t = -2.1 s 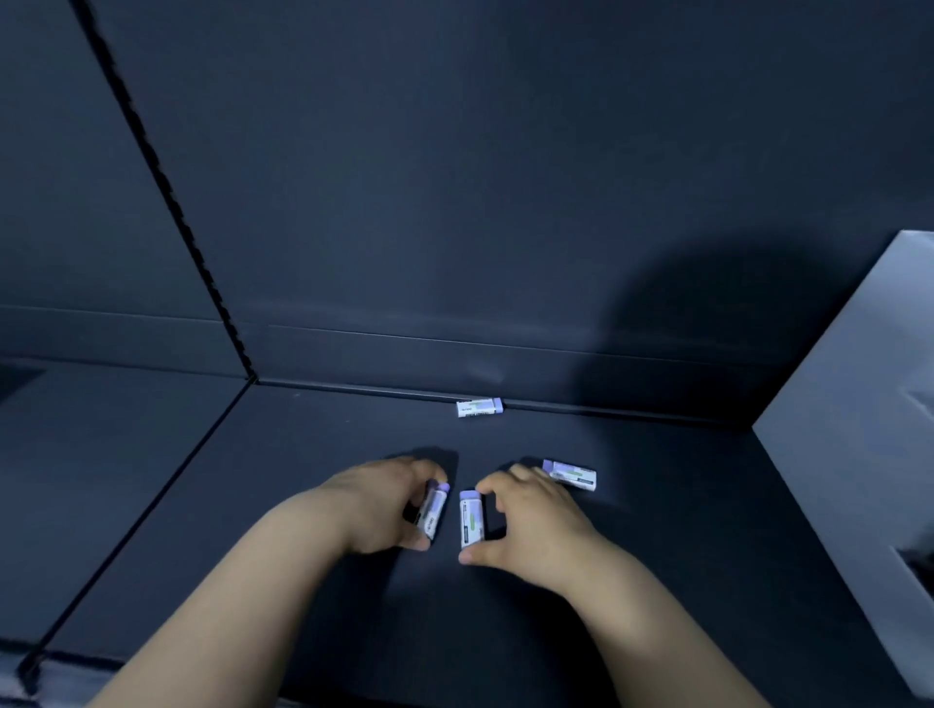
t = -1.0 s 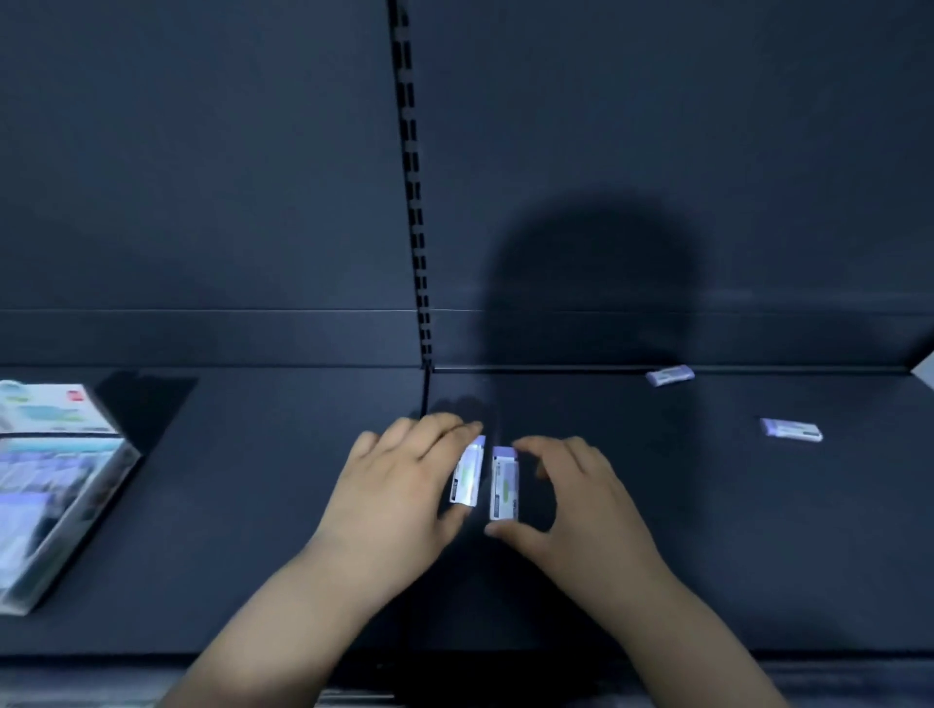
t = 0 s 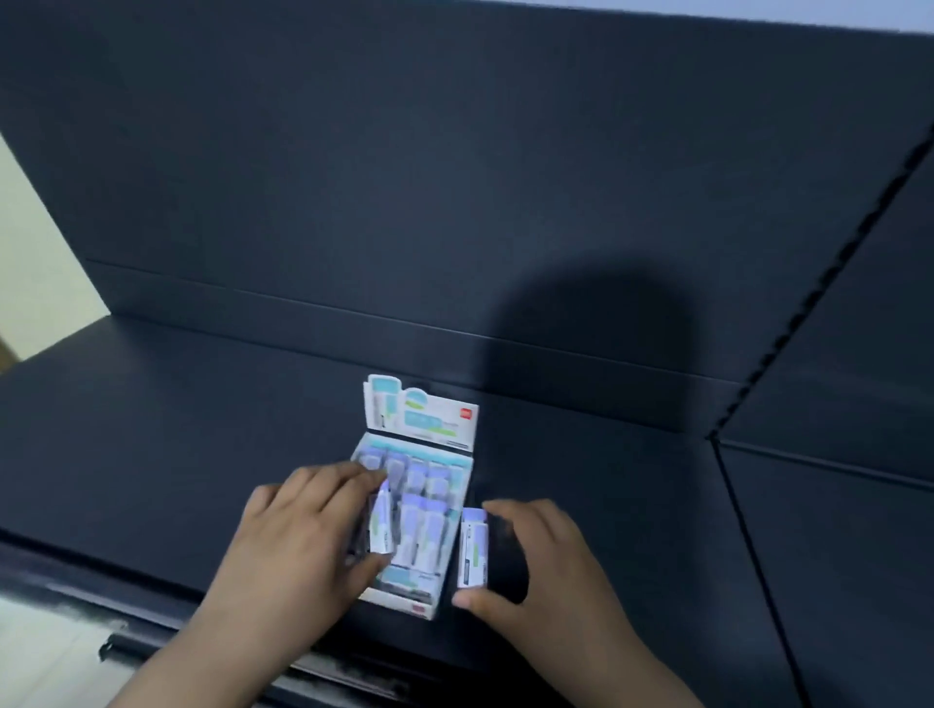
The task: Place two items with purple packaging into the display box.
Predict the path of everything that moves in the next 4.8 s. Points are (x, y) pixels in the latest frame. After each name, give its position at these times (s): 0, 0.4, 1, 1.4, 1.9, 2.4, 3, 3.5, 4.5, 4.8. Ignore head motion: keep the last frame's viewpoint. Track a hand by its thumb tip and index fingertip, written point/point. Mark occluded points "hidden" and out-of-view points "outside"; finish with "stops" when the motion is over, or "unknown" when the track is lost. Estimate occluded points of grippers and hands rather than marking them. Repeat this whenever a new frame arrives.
purple and white eraser: (382, 518) (349, 516) (345, 516) (350, 522) (350, 521) (346, 518) stops
purple and white eraser: (473, 549) (408, 528) (398, 528) (405, 514) (384, 546) stops
left hand: (389, 565)/(385, 488) (332, 588)/(356, 489) (328, 591)/(348, 494) (324, 604)/(359, 498) (325, 577)/(346, 496) (400, 556)/(408, 502) (768, 590)/(740, 520) (886, 621)/(841, 559) outside outside
right hand: (451, 593)/(473, 494) (371, 562)/(403, 475) (352, 563)/(396, 491) (364, 539)/(408, 468) (351, 560)/(403, 476) (438, 554)/(480, 482) (796, 629)/(791, 552) outside outside outside

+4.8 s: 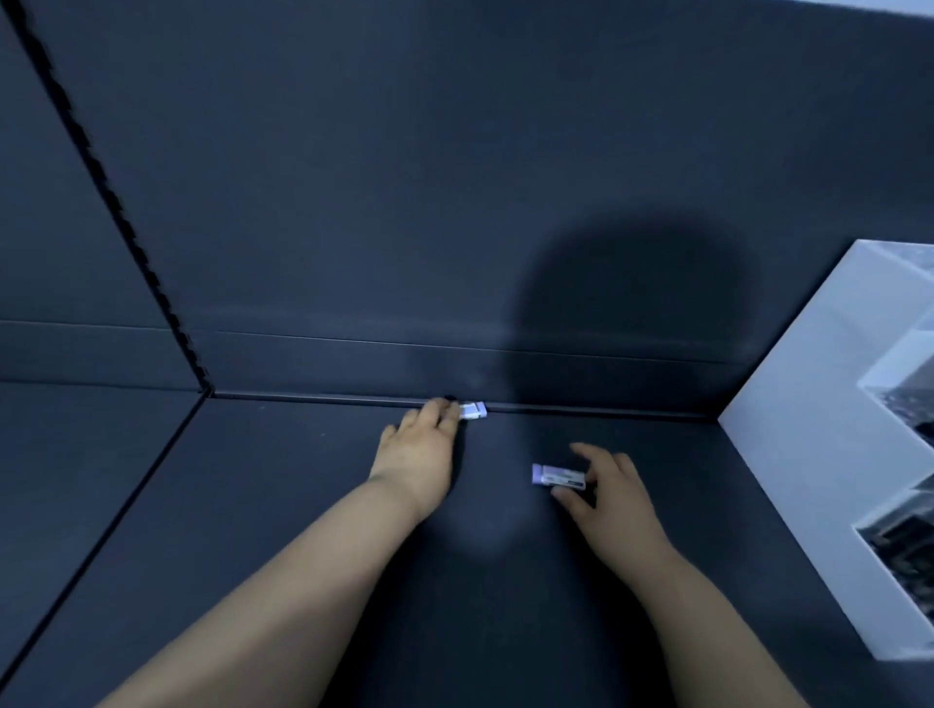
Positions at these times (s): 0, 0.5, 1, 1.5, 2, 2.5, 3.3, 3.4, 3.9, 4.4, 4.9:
purple and white eraser: (468, 412) (473, 427) (459, 529) (450, 540) (449, 540) (447, 540) (30, 566) outside outside outside outside
purple and white eraser: (559, 477) (556, 477) (511, 518) (492, 523) (480, 534) (474, 540) (48, 567) outside outside outside outside
left hand: (439, 443)/(454, 391) (447, 443)/(451, 419) (464, 543)/(458, 491) (451, 549)/(453, 492) (459, 557)/(455, 504) (468, 570)/(456, 491) outside outside outside outside outside
right hand: (556, 485)/(570, 439) (556, 484)/(553, 468) (517, 521)/(514, 511) (501, 519)/(527, 549) (470, 543)/(508, 548) (474, 582)/(461, 492) (6, 626)/(38, 515) outside outside outside outside

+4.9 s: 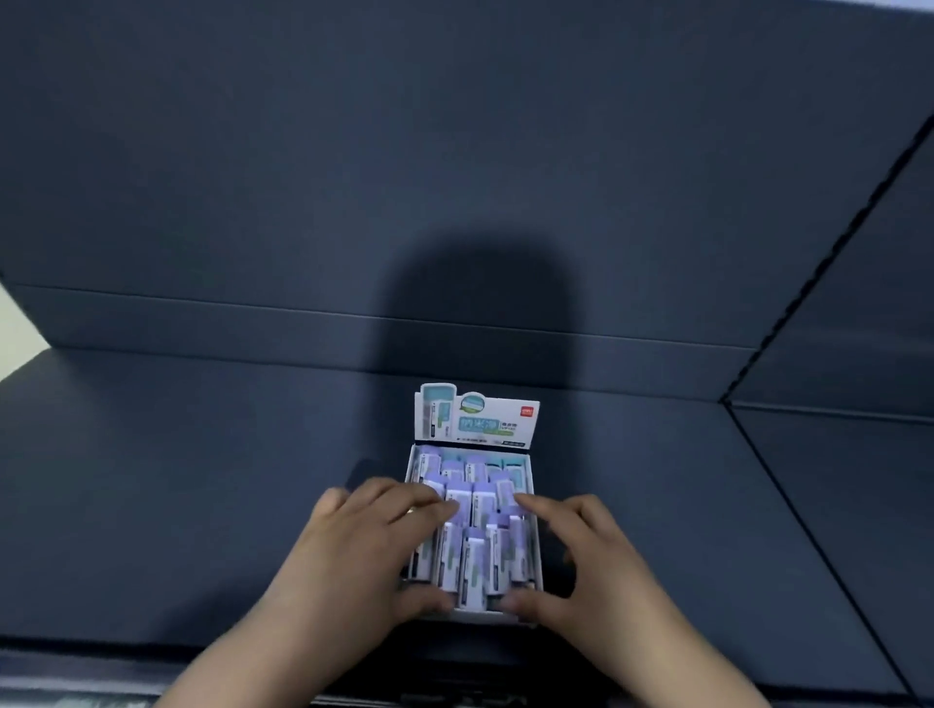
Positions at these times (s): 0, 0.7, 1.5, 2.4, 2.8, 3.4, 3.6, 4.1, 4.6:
purple and white eraser: (450, 556) (449, 552) (447, 568) (442, 592) stops
purple and white eraser: (498, 555) (499, 554) (505, 554) (488, 612) stops
left hand: (456, 608)/(458, 518) (396, 512)/(405, 461) (448, 581)/(453, 484) (407, 497)/(412, 513) (394, 490)/(448, 436) (365, 530)/(426, 485) (380, 507)/(439, 451) (392, 493)/(451, 440) (368, 496)/(434, 456)
right hand: (496, 594)/(508, 484) (522, 539)/(523, 486) (488, 562)/(492, 462) (543, 524)/(509, 494) (540, 496)/(513, 450) (498, 499)/(459, 458) (497, 499)/(460, 459) (495, 509)/(459, 464) (484, 513)/(447, 484)

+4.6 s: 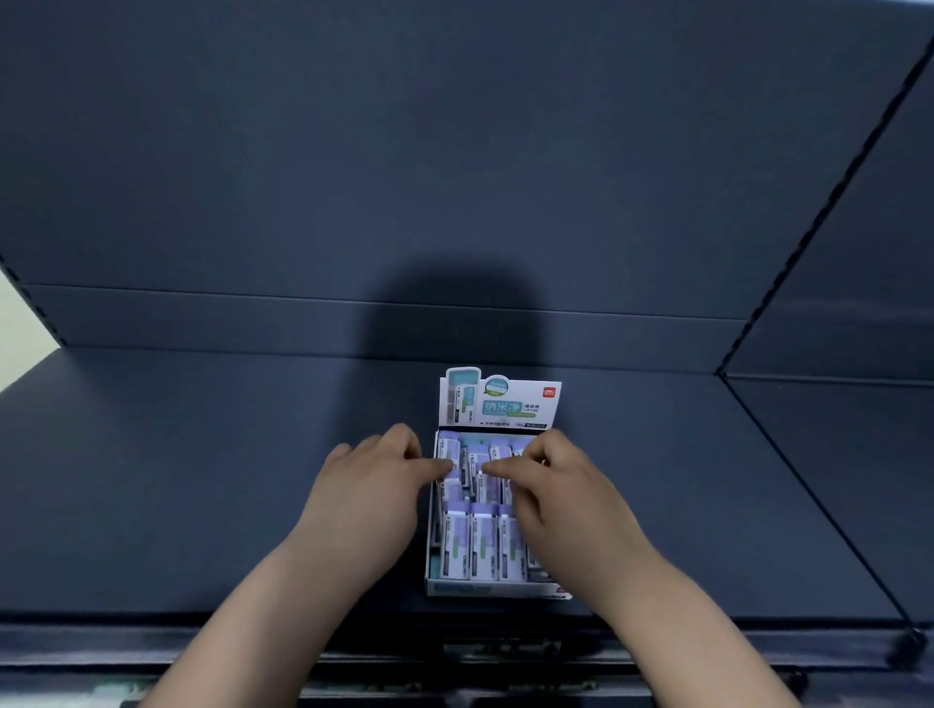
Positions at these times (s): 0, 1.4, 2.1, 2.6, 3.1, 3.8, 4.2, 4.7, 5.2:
purple and white eraser: (455, 540) (455, 540) (452, 534) (504, 478) (519, 472) (516, 473) (522, 470) (502, 508) (508, 509)
left hand: (399, 465)/(459, 426) (404, 477)/(478, 454) (403, 480)/(469, 461) (401, 489)/(473, 473) (432, 454)/(481, 419) (448, 455)/(493, 409) (444, 450)/(501, 418) (464, 460)/(500, 449) (453, 474)/(503, 459)
right hand: (512, 473)/(474, 449) (492, 455)/(478, 431) (443, 578)/(444, 491) (489, 520)/(505, 447) (498, 511)/(520, 446) (496, 511)/(514, 444) (500, 511)/(521, 445) (482, 551)/(498, 472) (484, 548)/(506, 470)

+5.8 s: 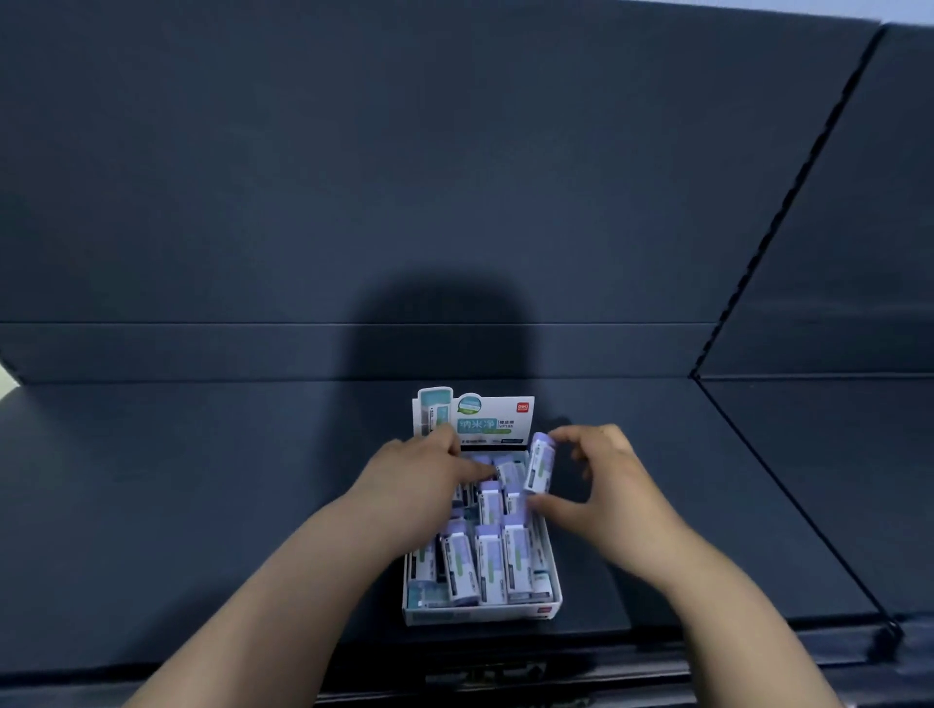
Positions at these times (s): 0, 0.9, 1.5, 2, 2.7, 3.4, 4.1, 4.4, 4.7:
purple and white eraser: (540, 464) (541, 458) (534, 469) (529, 469) (515, 471) stops
purple and white eraser: (460, 563) (460, 563) (460, 563) (460, 563) (460, 563) (459, 567) (448, 539) (437, 513) (442, 504)
purple and white eraser: (518, 559) (518, 559) (518, 559) (518, 559) (518, 559) (517, 564) (480, 477) stops
left hand: (443, 480)/(503, 443) (451, 455)/(510, 441) (479, 462)/(531, 448) (439, 457)/(488, 444) (457, 494)/(504, 480) (476, 523)/(476, 522) (444, 485)/(455, 475) (441, 460)/(450, 448) (444, 478)/(451, 453)
right hand: (523, 499)/(541, 431) (528, 492)/(531, 423) (519, 500)/(513, 433) (513, 489)/(500, 461) (526, 497)/(500, 483) (509, 536)/(513, 525) (486, 454)/(477, 432) (466, 592)/(458, 493) (470, 601)/(457, 497)

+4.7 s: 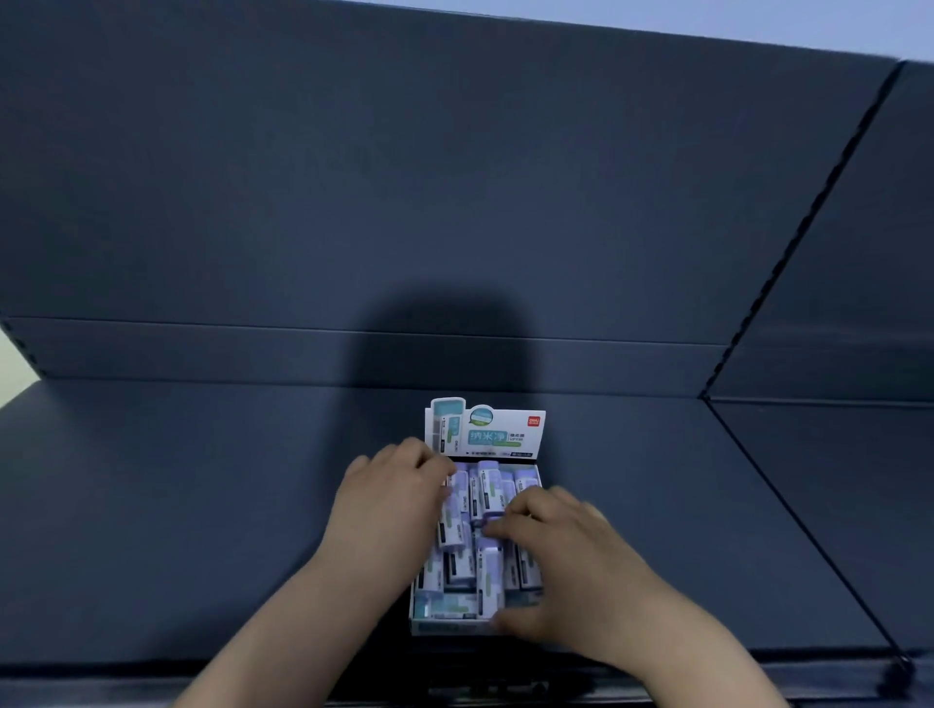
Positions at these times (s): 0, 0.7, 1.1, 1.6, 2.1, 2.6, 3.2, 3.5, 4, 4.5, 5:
purple and white eraser: (490, 578) (509, 579) (561, 532) (568, 520) (538, 531) (518, 535) (494, 548) (484, 555) stops
purple and white eraser: (451, 515) (441, 475) stops
left hand: (454, 489)/(461, 465) (499, 533)/(505, 514) (526, 559)/(517, 487) (530, 572)/(528, 482) (514, 582)/(509, 488) (520, 572)/(500, 495) (492, 557)/(490, 526) (461, 574)/(463, 489) (479, 565)/(461, 517) (508, 561)/(469, 526) (488, 544)/(456, 515)
right hand: (477, 614)/(466, 509) (497, 598)/(498, 556) (547, 551)/(548, 523) (558, 534)/(553, 514) (537, 540)/(528, 518) (518, 539)/(506, 514) (461, 580)/(471, 497) (470, 585)/(466, 507) (487, 593)/(494, 538) (509, 591)/(534, 537) (501, 546)/(536, 517)

